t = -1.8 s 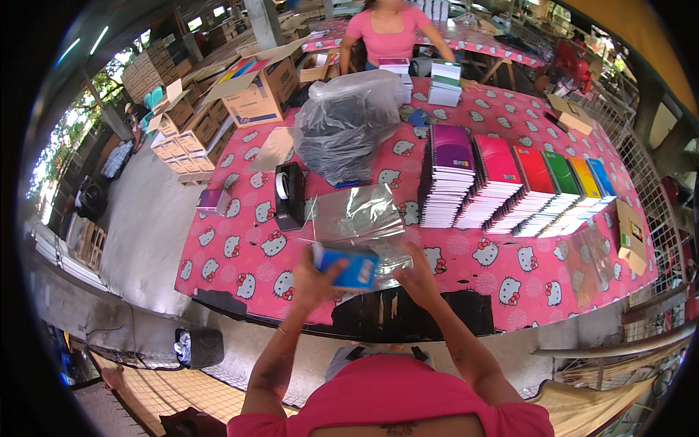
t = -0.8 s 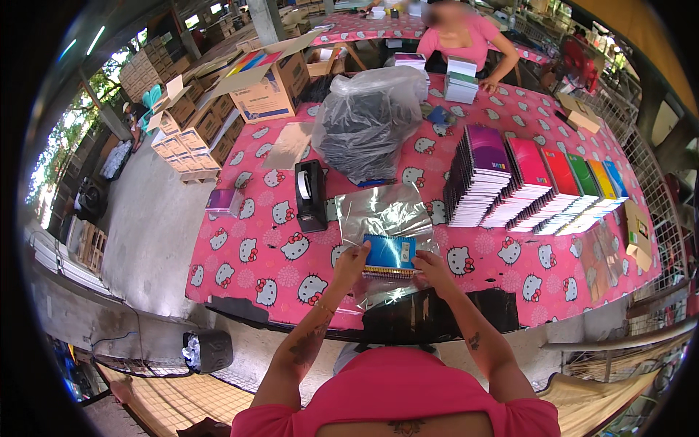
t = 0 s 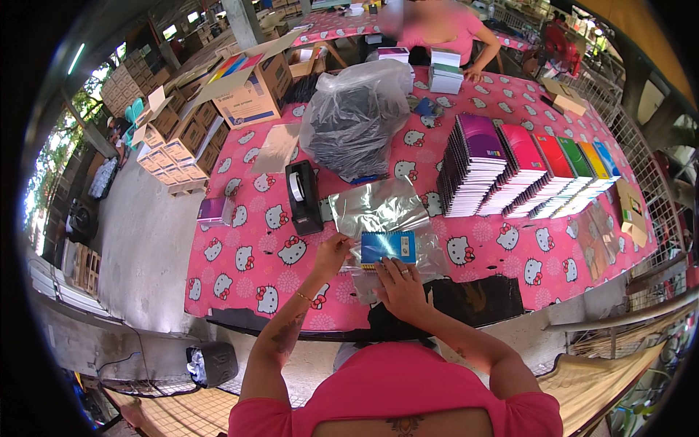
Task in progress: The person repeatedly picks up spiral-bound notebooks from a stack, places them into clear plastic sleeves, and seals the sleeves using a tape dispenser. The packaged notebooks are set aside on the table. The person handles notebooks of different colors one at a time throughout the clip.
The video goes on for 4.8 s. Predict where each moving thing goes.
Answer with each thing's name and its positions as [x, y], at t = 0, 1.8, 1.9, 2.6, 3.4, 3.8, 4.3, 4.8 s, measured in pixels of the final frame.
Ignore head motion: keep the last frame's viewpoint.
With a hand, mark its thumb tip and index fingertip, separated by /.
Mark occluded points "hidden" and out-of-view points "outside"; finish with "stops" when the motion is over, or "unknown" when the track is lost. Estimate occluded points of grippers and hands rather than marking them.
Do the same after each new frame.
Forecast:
clear plastic sleeve: [384, 235] [386, 234] [386, 234] [388, 244] [388, 246] [390, 251] [390, 250] [381, 255]
left hand: [351, 242]/[351, 240] [375, 273]/[364, 252] [364, 271]/[351, 252] [295, 235]/[292, 237] [395, 275]/[395, 259] [346, 247]/[341, 233] [303, 228]/[306, 231] [367, 249]/[375, 232]
right hand: [381, 289]/[383, 268] [406, 272]/[400, 258] [406, 273]/[400, 258] [406, 272]/[402, 263] [393, 230]/[389, 220] [410, 261]/[404, 237] [364, 266]/[372, 249] [367, 268]/[371, 247]

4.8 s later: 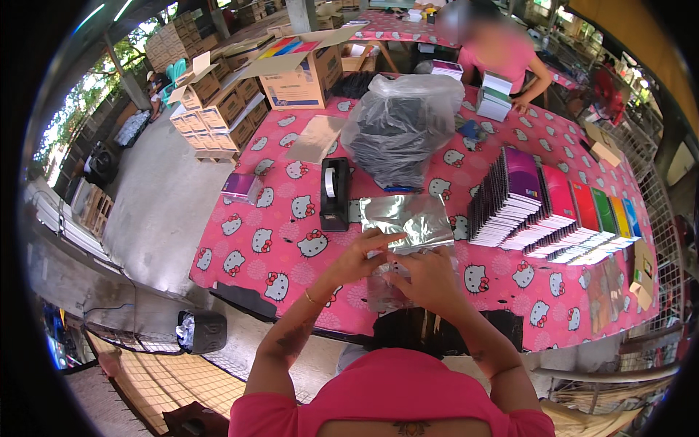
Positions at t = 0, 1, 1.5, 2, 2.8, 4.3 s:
bundle of spiral notebooks with blue and purple covers: [402, 271] [408, 273] [407, 281] [409, 272] [409, 269] [428, 275]
clear plastic sleeve: [402, 269] [408, 270] [407, 278] [409, 269] [410, 267] [428, 273]
left hand: [389, 260]/[400, 245] [403, 262]/[402, 245] [400, 280]/[409, 260] [356, 219]/[342, 210] [408, 260]/[404, 249] [330, 211]/[323, 207]
right hand: [387, 279]/[394, 259] [415, 256]/[413, 237] [420, 277]/[417, 266] [416, 262]/[422, 239] [416, 263]/[423, 240] [426, 267]/[431, 249]

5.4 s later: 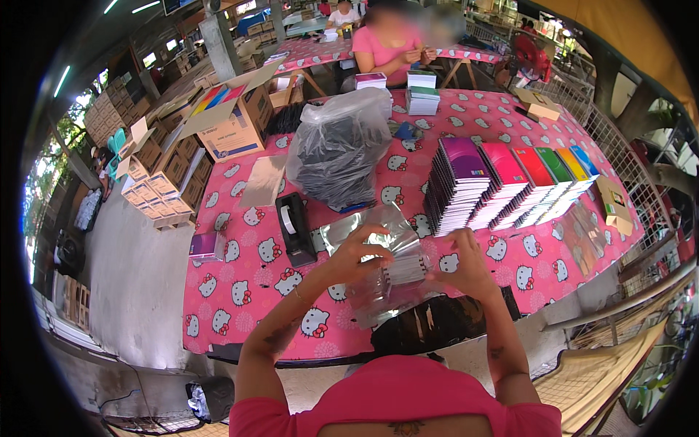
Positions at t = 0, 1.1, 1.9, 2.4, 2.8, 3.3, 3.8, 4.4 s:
bundle of spiral notebooks with blue and purple covers: [403, 275] [405, 279] [409, 283] [406, 278] [407, 277] [408, 275] [403, 274] [192, 241]
clear plastic sleeve: [403, 272] [404, 275] [408, 279] [405, 274] [406, 274] [407, 272] [402, 270] [194, 242]
left hand: [386, 266]/[390, 261] [412, 257]/[407, 232] [396, 288]/[401, 270] [394, 261]/[391, 254] [290, 247]/[290, 248] [372, 256]/[367, 253] [371, 273]/[374, 260] [190, 248]/[194, 258]
right hand: [428, 276]/[439, 245] [405, 274]/[401, 251] [412, 277]/[406, 259] [407, 267]/[406, 249] [404, 268]/[394, 258] [406, 267]/[403, 244] [414, 278]/[425, 242] [426, 288]/[427, 274]

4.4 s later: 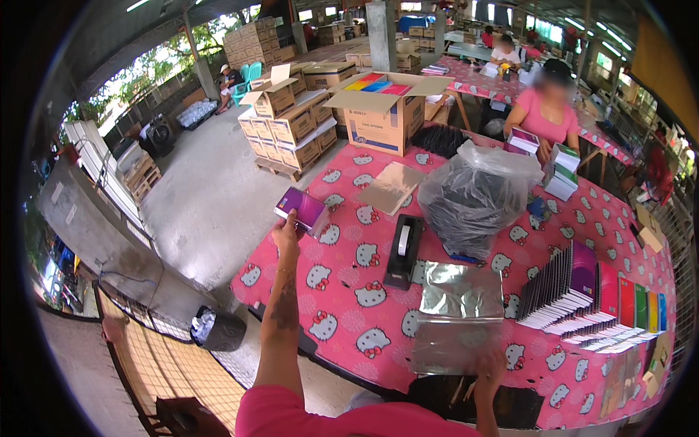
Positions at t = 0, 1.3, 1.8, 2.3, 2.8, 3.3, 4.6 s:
bundle of spiral notebooks with blue and purple covers: [300, 208] [389, 257] stops
clear plastic sleeve: [303, 210] [392, 260] stops
blue spiral notebook: [662, 311] [671, 324] [616, 402] stops
yellow spiral notebook: [652, 310] [663, 322] [580, 391] [592, 396] hidden hidden hidden
green spiral notebook: [640, 306] [640, 306] [640, 306] [641, 356] hidden hidden hidden
red spiral notebook: [626, 302] [626, 302] [626, 302] [633, 313] [569, 394] hidden hidden
yellow spiral notebook: hidden hidden [652, 314] [652, 314] [670, 330] hidden hidden
red spiral notebook: hidden hidden hidden hidden [612, 295] [570, 385] [603, 402]
pink spiral notebook: hidden [618, 297] [618, 297] [618, 297] [618, 297] [618, 297] [511, 356]
left hand: [294, 211]/[291, 220] [645, 356]/[657, 341] [551, 404]/[565, 399] [618, 349]/[634, 333] [596, 374]/[595, 363] [558, 403]/[571, 396] [518, 370]/[511, 352]
right hand: [483, 363]/[492, 352] [654, 346]/[662, 330] [579, 401]/[584, 394] [603, 376]/[612, 363] [642, 339]/[652, 324] [596, 382]/[604, 370] [650, 341]/[663, 324]

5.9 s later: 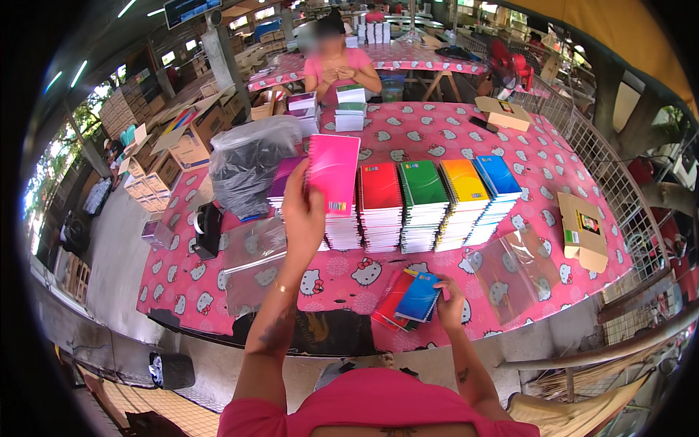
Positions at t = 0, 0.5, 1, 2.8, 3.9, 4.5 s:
purple spiral notebook: [285, 177] [266, 169] [387, 288] hidden hidden hidden
bundle of spiral notebooks with blue and purple covers: hidden hidden hidden [243, 308] [261, 276] [261, 276]
left hand: [319, 187]/[311, 162] [270, 182]/[260, 171] [383, 295]/[378, 282] [253, 322]/[241, 298] [247, 263]/[246, 276] [243, 290]/[243, 288]
right hand: [439, 292]/[437, 286] [443, 303]/[436, 289] [422, 295]/[429, 292] [277, 323]/[275, 292] [280, 281]/[291, 276] [287, 300]/[289, 299]

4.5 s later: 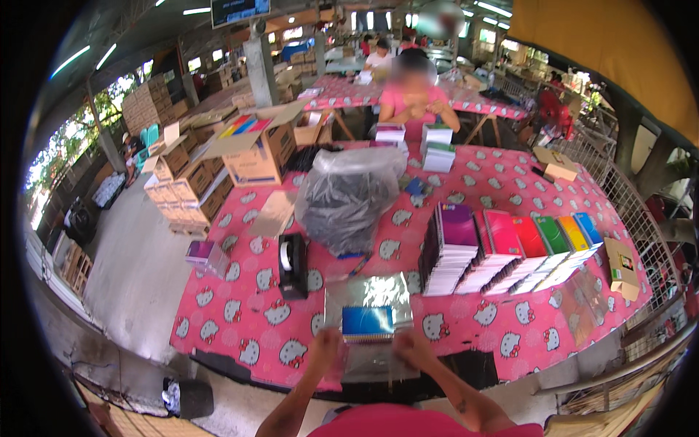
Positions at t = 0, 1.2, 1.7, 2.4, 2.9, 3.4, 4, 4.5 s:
left hand: [341, 339]/[337, 335] [327, 358]/[328, 354] [330, 304]/[332, 306] [364, 284]/[367, 278] [366, 327]/[370, 321] [372, 342]/[373, 320] [284, 280]/[284, 279] [354, 317]/[353, 320]
right hand: [395, 346]/[395, 344] [396, 356]/[395, 350] [361, 353]/[361, 334] [363, 352]/[361, 335] [362, 350]/[361, 334] [377, 340]/[374, 321] [381, 341]/[379, 328] [380, 342]/[378, 331]

